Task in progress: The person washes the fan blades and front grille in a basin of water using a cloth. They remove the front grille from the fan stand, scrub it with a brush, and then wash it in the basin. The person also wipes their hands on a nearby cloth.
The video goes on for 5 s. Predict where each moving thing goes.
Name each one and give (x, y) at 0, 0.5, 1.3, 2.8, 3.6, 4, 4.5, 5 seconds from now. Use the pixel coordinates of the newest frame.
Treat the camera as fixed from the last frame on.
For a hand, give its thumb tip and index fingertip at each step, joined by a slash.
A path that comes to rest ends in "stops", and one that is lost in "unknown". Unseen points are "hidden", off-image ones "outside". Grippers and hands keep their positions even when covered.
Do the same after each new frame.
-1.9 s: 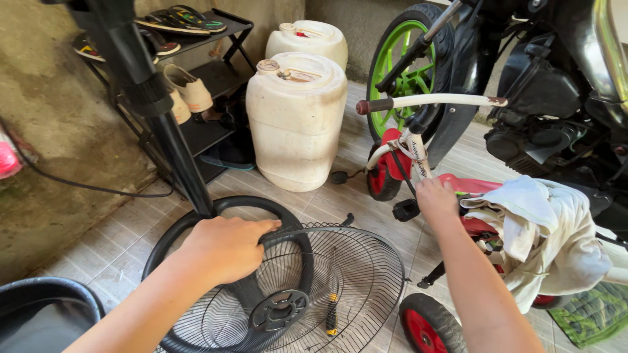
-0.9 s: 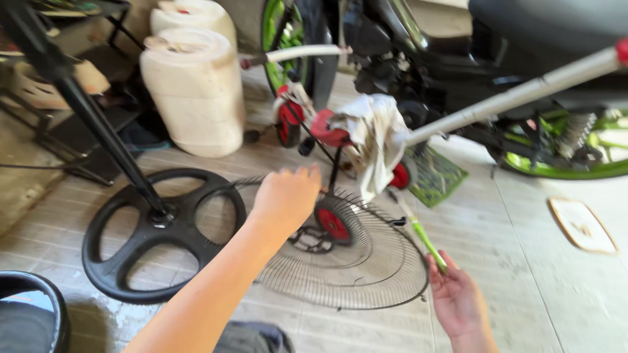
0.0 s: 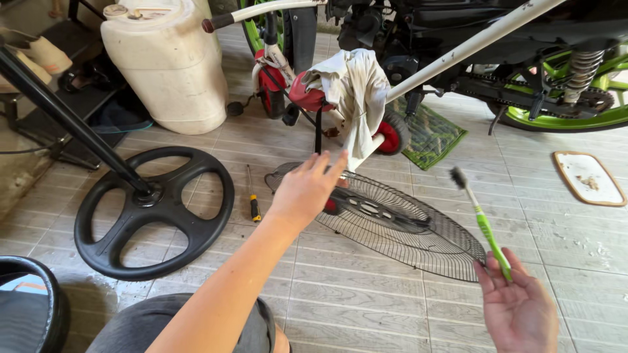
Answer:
black wire fan grille with open hub: (381, 218) (332, 232) (362, 283) (367, 254) stops
green and white toothbrush: (483, 223) (411, 239) (445, 326) (367, 271) (370, 289) (391, 270) (378, 264) (375, 260)
left hand: (328, 180)/(342, 150) (254, 197)/(263, 198) (271, 230)/(294, 226) (304, 219)/(302, 234) (302, 220)/(298, 236) (305, 225)/(296, 243) (309, 229)/(295, 243) (310, 232)/(293, 243)
right hand: (514, 271)/(500, 253) (454, 289)/(436, 270) outside/(438, 351) (379, 308)/(383, 303) (393, 324)/(392, 322) (399, 303)/(403, 301) (384, 296)/(386, 296) (379, 288)/(383, 290)

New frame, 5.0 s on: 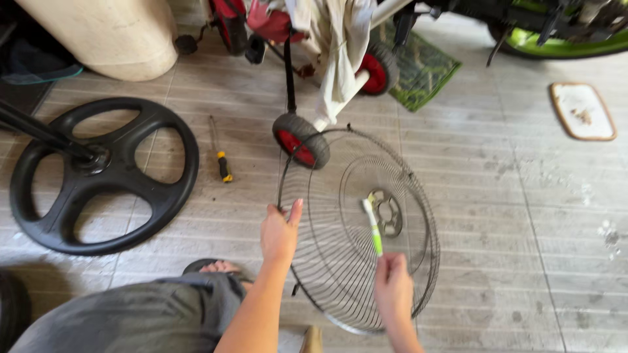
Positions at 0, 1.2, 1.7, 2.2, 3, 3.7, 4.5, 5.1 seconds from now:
black wire fan grille with open hub: (365, 226) (365, 229) (363, 234) (367, 202) (215, 191) outside hidden outside
green and white toothbrush: (374, 227) (362, 227) (334, 216) (456, 225) (364, 214) hidden hidden hidden
left hand: (300, 201)/(281, 212) (286, 203)/(279, 216) (285, 208)/(285, 222) (305, 156)/(318, 164) (167, 74)/(180, 110) outside unknown
right hand: (379, 257)/(383, 259) (364, 263)/(369, 261) (353, 254)/(359, 248) (462, 259)/(461, 255) (367, 231)/(376, 222) (245, 155)/(232, 177) outside outside

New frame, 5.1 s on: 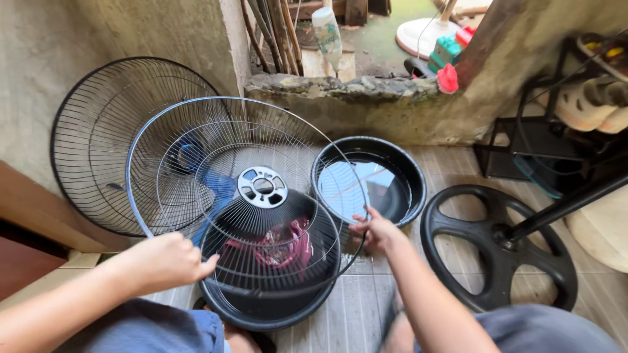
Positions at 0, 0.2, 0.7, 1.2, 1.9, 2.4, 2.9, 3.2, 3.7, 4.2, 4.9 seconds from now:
black wire fan grille with open hub: (253, 191) (240, 194) (221, 199) (228, 233) (265, 243) (261, 237) (261, 231) (260, 232) (266, 236) (252, 231) (242, 223)
pink cloth: (280, 245) (280, 245) (280, 245) (280, 245) (280, 245) (280, 245) (311, 281) (307, 284) (303, 299) (303, 299) (317, 299)
black plastic basin: (270, 260) (270, 260) (272, 264) (288, 284) (295, 277) stops
left hand: (191, 269)/(216, 257) (178, 274)/(195, 262) (179, 294)/(199, 278) (182, 330)/(213, 320) (223, 338)/(247, 322) (331, 324)/(334, 304) (329, 316)/(324, 321) (336, 308)/(334, 311) (256, 255)/(255, 240) (261, 252)/(258, 236) (255, 248)/(247, 233)
right hand: (357, 228)/(365, 205) (344, 240)/(347, 230) (334, 281)/(348, 249) (355, 289)/(360, 255) (345, 284)/(355, 264) (345, 272)/(343, 267) (345, 265)/(342, 261) (342, 267)/(342, 269) (345, 280)/(333, 291) (338, 269)/(324, 278) (325, 300)/(325, 298)

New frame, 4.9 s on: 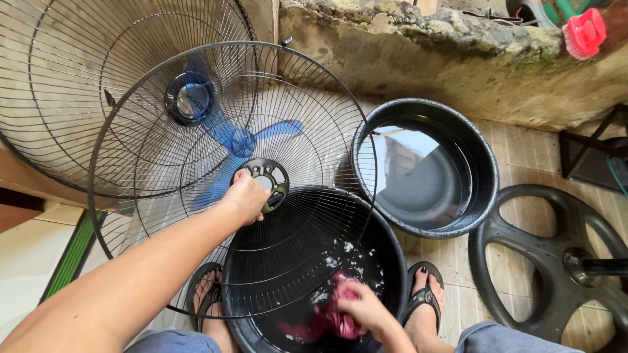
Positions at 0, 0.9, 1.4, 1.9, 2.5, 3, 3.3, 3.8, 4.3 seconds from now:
black wire fan grille with open hub: (247, 181) (256, 170) (260, 177) (257, 174) (260, 172) (261, 174) (265, 174) (270, 181) (265, 177)
pink cloth: (334, 312) (303, 220) (317, 258) (334, 288) (324, 286) (297, 261) (298, 259) (322, 291) (322, 274)
left hand: (260, 218)/(253, 196) (263, 209)/(259, 198) (266, 218)/(259, 199) (266, 217)/(258, 198) (267, 216)/(260, 197) (269, 208)/(266, 194) (272, 207)/(269, 192) (276, 219)/(270, 204) (274, 207)/(268, 209)
right hand: (339, 303)/(339, 299) (279, 244)/(276, 218) (310, 281)/(307, 268) (326, 294)/(343, 270) (328, 269)/(325, 267) (280, 252)/(280, 240) (281, 251)/(278, 239) (338, 310)/(331, 300) (337, 284)/(352, 268)

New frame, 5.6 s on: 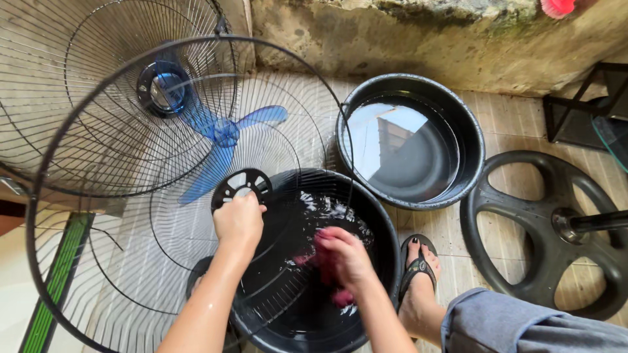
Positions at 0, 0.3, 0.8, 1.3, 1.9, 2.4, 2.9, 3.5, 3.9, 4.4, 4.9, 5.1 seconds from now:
pink cloth: (330, 263) (316, 246) (325, 236) (318, 236) (326, 216) (337, 261) (327, 274) (306, 240) (317, 248) (318, 250) (317, 254) (318, 260)
left hand: (261, 205)/(250, 208) (265, 210)/(251, 213) (266, 215)/(252, 219) (270, 215)/(255, 219) (266, 217)/(250, 220) (265, 215)/(249, 218) (250, 202)/(233, 208) (254, 202)/(241, 209) (258, 203)/(247, 210) stops
right hand: (326, 241)/(326, 234) (278, 226)/(291, 201) (293, 212)/(300, 193) (287, 206)/(300, 191) (302, 228)/(317, 202) (354, 264)/(352, 253) (340, 270)/(341, 247) (317, 234)/(315, 228) (282, 242)/(286, 217) (314, 256)/(325, 229) (294, 248)/(316, 214) (325, 256)/(322, 237)

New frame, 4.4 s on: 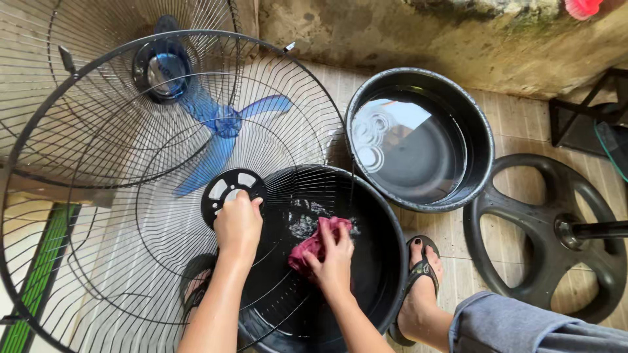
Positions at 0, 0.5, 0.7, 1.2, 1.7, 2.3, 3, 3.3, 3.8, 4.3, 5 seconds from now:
black wire fan grille with open hub: (201, 196) (200, 195) (202, 192) (203, 188) (210, 193) (223, 208) (215, 204) (199, 190) (195, 170) (195, 173) (199, 177)
pink cloth: (317, 246) (316, 251) (316, 257) (325, 265) (337, 248) (328, 245) (332, 241) (360, 253) (337, 270) (328, 244) (280, 198)
left hand: (258, 198)/(244, 204) (258, 198)/(243, 205) (260, 198)/(244, 205) (259, 190)/(245, 198) (263, 187)/(255, 199) (263, 196)/(257, 207) (261, 195)/(256, 209) (251, 181)/(248, 196) (242, 161)/(246, 174) (242, 161)/(246, 174) (247, 165)/(250, 182)
right hand: (312, 252)/(326, 224) (293, 243)/(317, 209) (323, 252)/(321, 232) (344, 268)/(350, 257) (334, 248)/(330, 240) (292, 236)/(296, 220) (333, 253)/(334, 243) (377, 242)/(380, 237) (326, 284)/(330, 260) (328, 246)/(330, 218) (278, 204)/(287, 182)

